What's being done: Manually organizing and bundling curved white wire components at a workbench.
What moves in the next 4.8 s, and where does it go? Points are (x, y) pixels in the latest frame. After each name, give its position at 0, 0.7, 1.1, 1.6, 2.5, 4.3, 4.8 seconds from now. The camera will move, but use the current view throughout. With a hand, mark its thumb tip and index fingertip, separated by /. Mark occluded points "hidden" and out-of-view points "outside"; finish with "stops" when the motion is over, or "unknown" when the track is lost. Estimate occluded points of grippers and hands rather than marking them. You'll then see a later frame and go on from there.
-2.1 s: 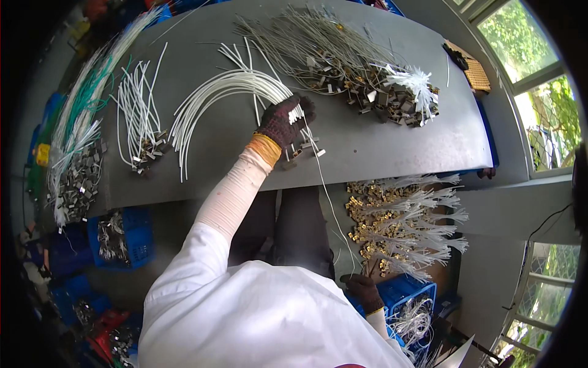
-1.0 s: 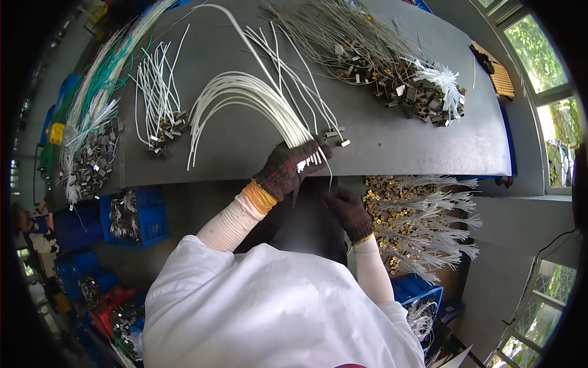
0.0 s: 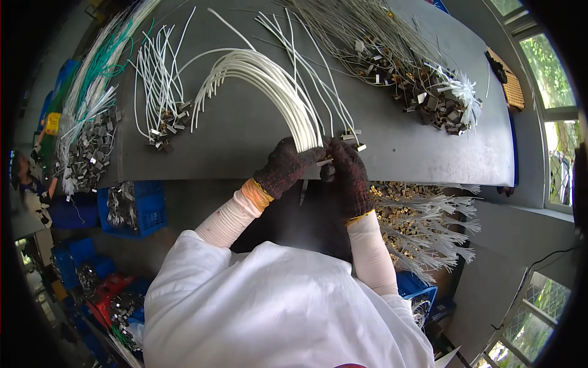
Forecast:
bundle of curved white sleeves: (262, 72) (251, 52) (265, 55) (279, 64) (313, 72) (255, 77) (248, 80)
wire with metal end piece: (280, 75) (294, 75) (294, 75) (294, 75) (294, 75) hidden hidden
wire with metal end piece: hidden hidden hidden hidden (387, 96) (294, 78) (261, 73)
left hand: (319, 157)/(324, 142) (301, 119)/(302, 123) (312, 125)/(318, 126) (320, 135)/(325, 131) (367, 148)/(363, 148) (326, 152)/(332, 146) (319, 152)/(325, 139)
right hand: (328, 158)/(327, 141) (409, 87)/(416, 72) (416, 96)/(420, 82) (424, 102)/(436, 93) (368, 158)/(369, 157) (329, 188)/(328, 176) (326, 173)/(341, 149)

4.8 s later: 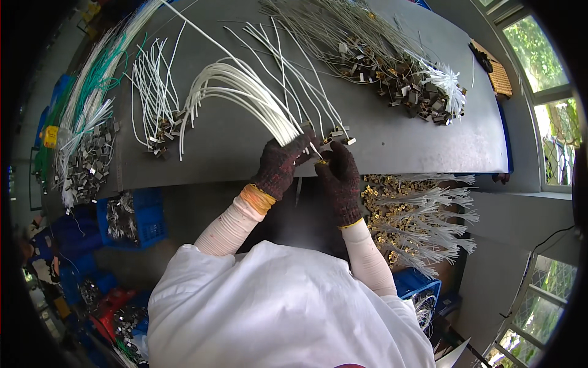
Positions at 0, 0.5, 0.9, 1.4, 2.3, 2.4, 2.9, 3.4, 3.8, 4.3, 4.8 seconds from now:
bundle of curved white sleeves: (241, 83) (249, 76) (247, 79) (243, 70) (248, 65) (252, 58) (299, 72) (350, 100) (354, 108) (337, 79) (246, 53)
wire with metal end piece: (253, 75) (286, 75) (272, 85) (285, 79) (290, 76) (290, 76) hidden hidden hidden hidden hidden
wire with metal end piece: hidden hidden hidden hidden hidden (376, 54) (433, 103) (407, 148) (397, 157) (381, 204) (341, 172)
left hand: (310, 146)/(316, 135) (302, 152)/(317, 139) (310, 137)/(312, 130) (308, 133)/(307, 129) (291, 113)/(296, 118) (296, 116)/(302, 118) (344, 136)/(349, 135) (388, 176)/(389, 174) (386, 177)/(388, 179) (386, 135)/(387, 135) (307, 65)/(313, 63)
right hand: (319, 167)/(331, 144) (327, 145)/(323, 133) (319, 152)/(312, 144) (313, 163)/(312, 151) (410, 92)/(416, 95) (410, 89)/(413, 91) (411, 148)/(414, 138) (388, 226)/(388, 210) (357, 230)/(367, 225) (361, 291)/(364, 283) (367, 271)/(366, 262)

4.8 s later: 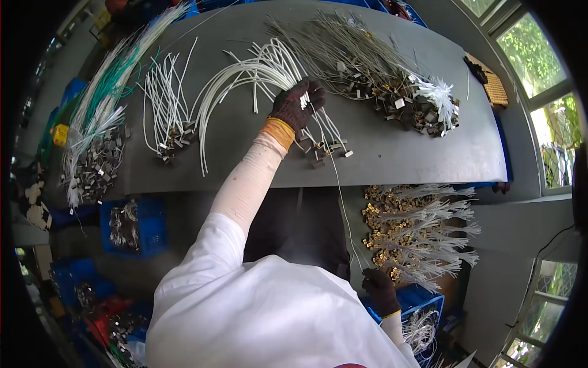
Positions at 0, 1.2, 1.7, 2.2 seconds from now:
bundle of curved white sleeves: (250, 70) (268, 82) (248, 107) (232, 89)
wire with metal end piece: (337, 179) (339, 166) (287, 100) (281, 94)
left hand: (304, 82)/(311, 80) (327, 110)/(333, 110) (310, 168)/(315, 155) (277, 138)/(282, 140)
right hand: (367, 282)/(365, 272) (364, 271)/(361, 261) (323, 176)/(321, 160) (352, 120)/(355, 111)

